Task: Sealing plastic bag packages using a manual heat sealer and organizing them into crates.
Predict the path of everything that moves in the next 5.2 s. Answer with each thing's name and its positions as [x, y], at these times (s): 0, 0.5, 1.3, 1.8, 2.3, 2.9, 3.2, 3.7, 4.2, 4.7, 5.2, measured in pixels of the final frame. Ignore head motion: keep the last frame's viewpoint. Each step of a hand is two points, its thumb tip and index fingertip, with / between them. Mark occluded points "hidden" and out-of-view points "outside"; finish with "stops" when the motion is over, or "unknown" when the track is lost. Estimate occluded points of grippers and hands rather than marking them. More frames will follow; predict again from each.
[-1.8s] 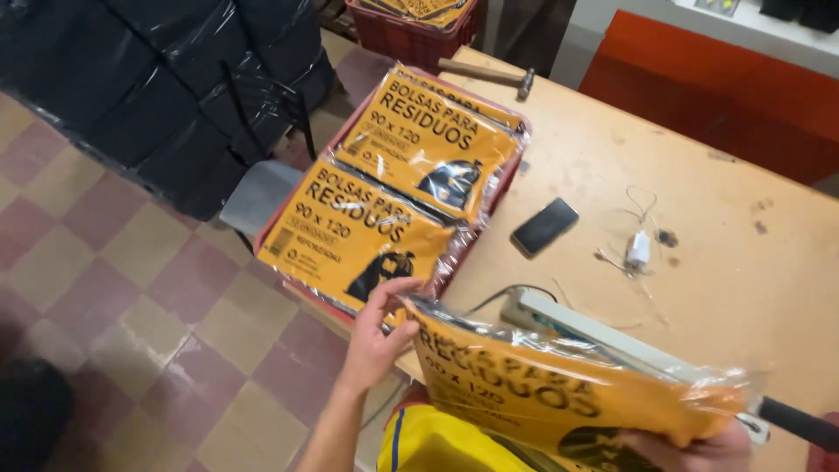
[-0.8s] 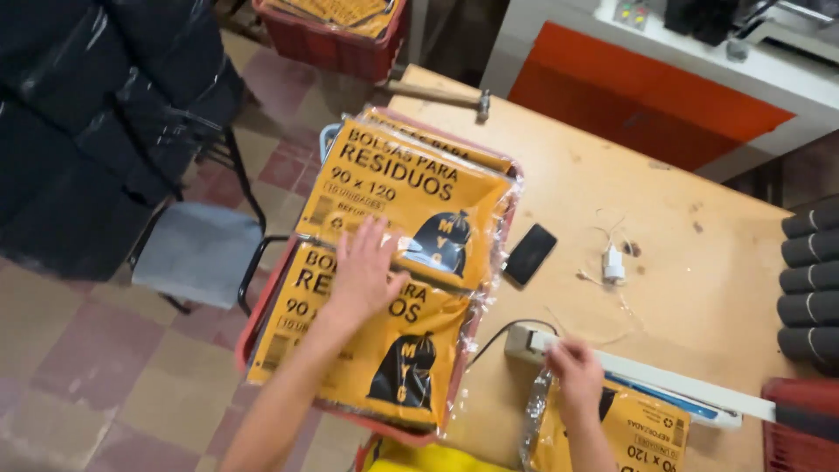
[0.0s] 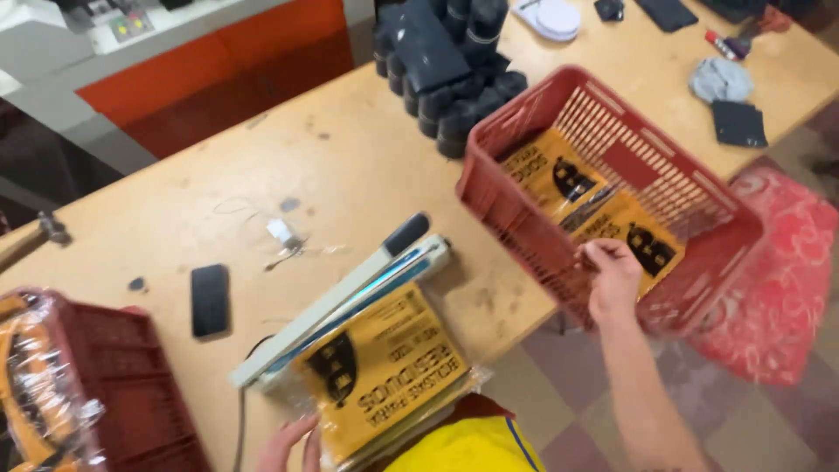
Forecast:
yellow trash bag package: [632, 239] [632, 239] [620, 238] [517, 325] outside [371, 407] [376, 387] [374, 384] [375, 388] [374, 393] [370, 397]
left hand: [313, 435]/[316, 421] [451, 390]/[451, 386] [461, 393]/[459, 383] [389, 425]/[353, 381] [336, 470]/[337, 466] [351, 398]/[356, 413] [323, 365]/[327, 371] [317, 356]/[328, 365] [310, 361]/[311, 360] [307, 362]/[306, 362] [300, 372]/[301, 367]
right hand: [588, 247]/[594, 248] [653, 277]/[646, 279] [616, 245]/[626, 249] unknown

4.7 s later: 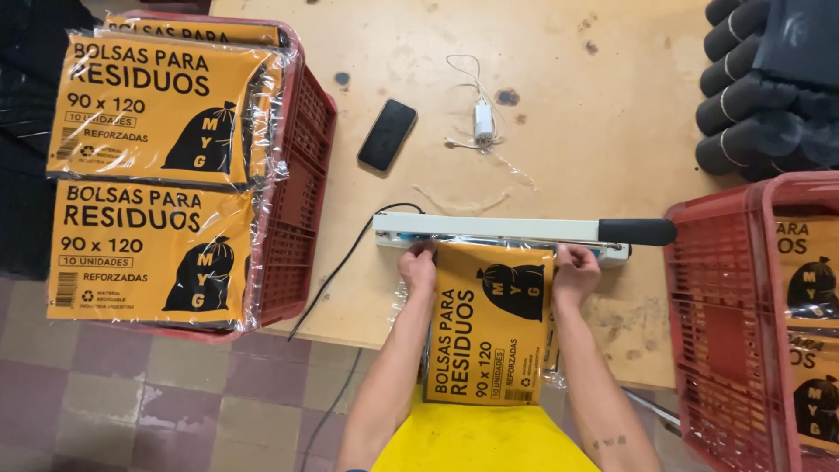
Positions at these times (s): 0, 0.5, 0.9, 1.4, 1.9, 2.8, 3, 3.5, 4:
yellow trash bag package: [489, 324] [486, 324] [488, 321] [492, 317] [493, 318] [489, 322] [491, 326] [498, 337] [509, 387]
left hand: [436, 243]/[433, 242] [428, 248]/[430, 244] [431, 243]/[434, 249] [432, 244]/[435, 253] [432, 244]/[435, 249] [437, 244]/[435, 249] [440, 247]/[437, 251] [454, 269]/[454, 272] [452, 357]/[449, 355]
right hand: [560, 248]/[563, 247] [638, 179]/[646, 178] [617, 203]/[618, 207] [615, 204]/[615, 212] [615, 204]/[616, 211] [610, 207]/[612, 211] [613, 206]/[616, 211] [667, 254]/[671, 256] [507, 382]/[487, 340]

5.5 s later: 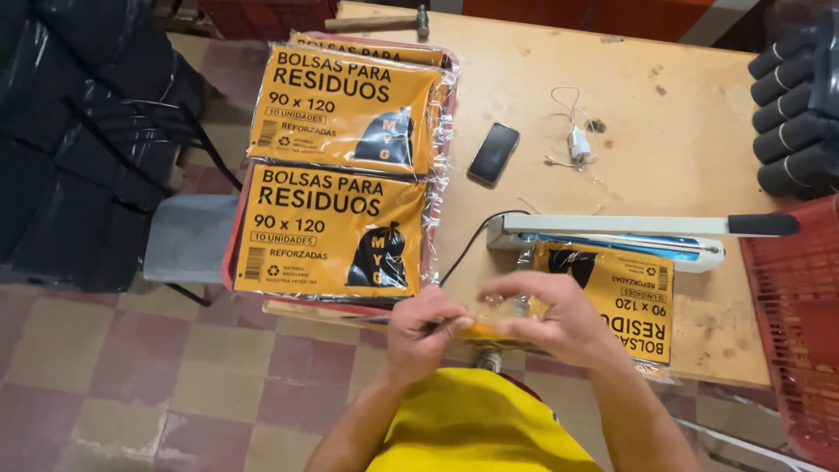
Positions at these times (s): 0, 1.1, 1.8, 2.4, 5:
yellow trash bag package: [488, 330] [666, 379] [527, 369] [324, 234] hidden
left hand: [471, 320]/[472, 319] [636, 372]/[627, 369] [380, 330]/[354, 288] [248, 245]/[230, 218] [606, 341]/[609, 343]
right hand: [492, 325]/[480, 292] [690, 380]/[693, 351] [586, 362]/[588, 331] [402, 248]/[441, 210] outside

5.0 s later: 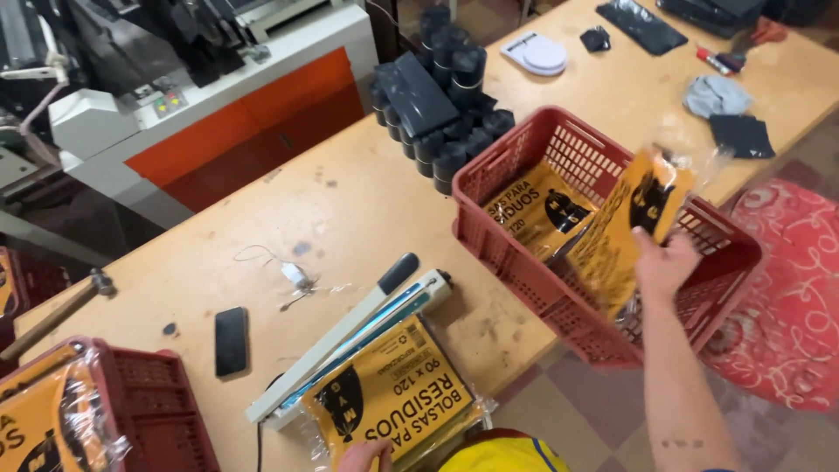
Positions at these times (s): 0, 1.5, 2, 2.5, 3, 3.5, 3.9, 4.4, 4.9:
yellow trash bag package: [632, 229] [389, 448] [412, 421] [398, 418] [396, 418] [390, 421] [394, 419] [390, 415] [403, 416]
left hand: [391, 460]/[388, 465] [313, 456]/[334, 443] [346, 398]/[342, 394] [314, 399]/[323, 399] [320, 400]/[319, 398] [316, 397]/[315, 399] [312, 400]/[315, 398] [319, 395]/[317, 400] [325, 401]/[324, 406]
right hand: [636, 231]/[646, 228] [417, 378]/[417, 354] [411, 329]/[417, 319] [406, 325]/[406, 328] [404, 323]/[406, 323] [388, 339]/[393, 339] [391, 251]/[395, 245] [400, 274]/[416, 272] [394, 269]/[409, 275]

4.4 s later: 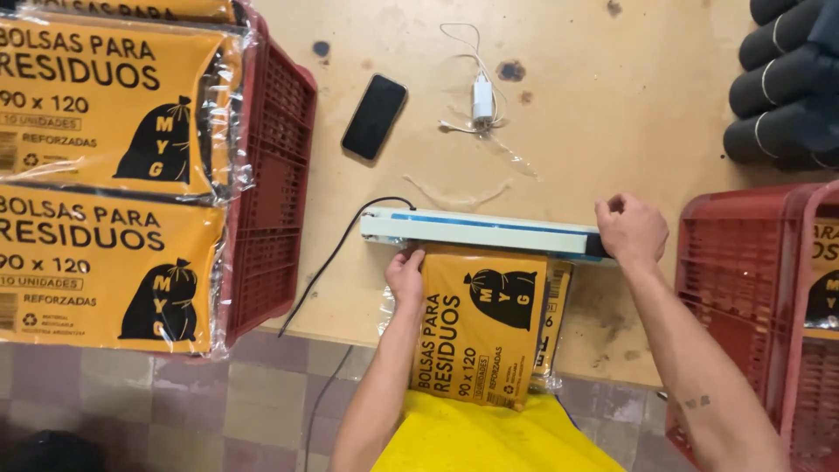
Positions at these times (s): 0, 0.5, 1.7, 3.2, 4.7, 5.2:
yellow trash bag package: [477, 328] [477, 324] [481, 325] outside [113, 83] [137, 97]
left hand: [427, 251]/[421, 252] [421, 250]/[416, 251] [423, 251]/[422, 249] outside outside [44, 173]/[17, 111]
right hand: [594, 202]/[606, 210] [601, 199]/[603, 213] [606, 206]/[609, 213] outside [157, 94]/[186, 65] [149, 111]/[186, 69]

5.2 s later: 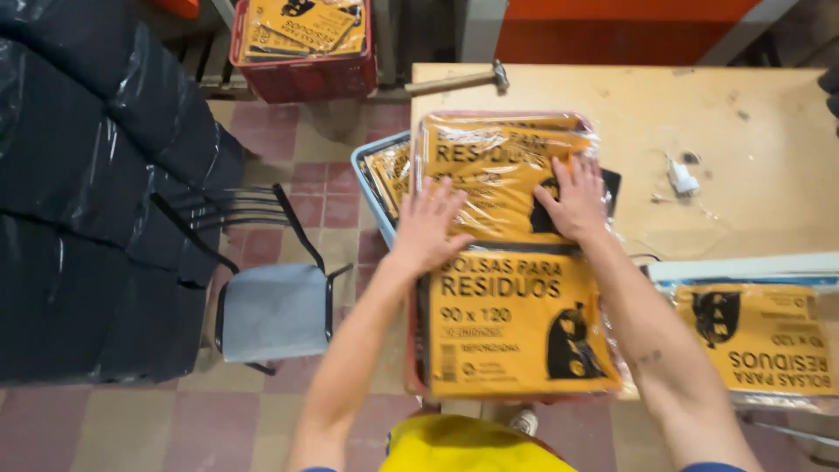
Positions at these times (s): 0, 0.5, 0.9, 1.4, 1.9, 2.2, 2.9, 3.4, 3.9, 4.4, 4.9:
yellow trash bag package: hidden hidden hidden outside outside outside outside outside [828, 360] [813, 356] [807, 356]
left hand: [474, 240]/[464, 193] [534, 470]/[540, 464] [755, 450]/[760, 449] [753, 377]/[747, 372] outside outside outside [786, 345]/[770, 359] [755, 312]/[727, 310] [717, 293]/[705, 293] [703, 292]/[690, 293]
right hand: [531, 190]/[553, 161] [786, 389]/[787, 382] outside outside outside outside outside outside [823, 309]/[818, 306] [819, 296]/[819, 298] [809, 283]/[817, 286]

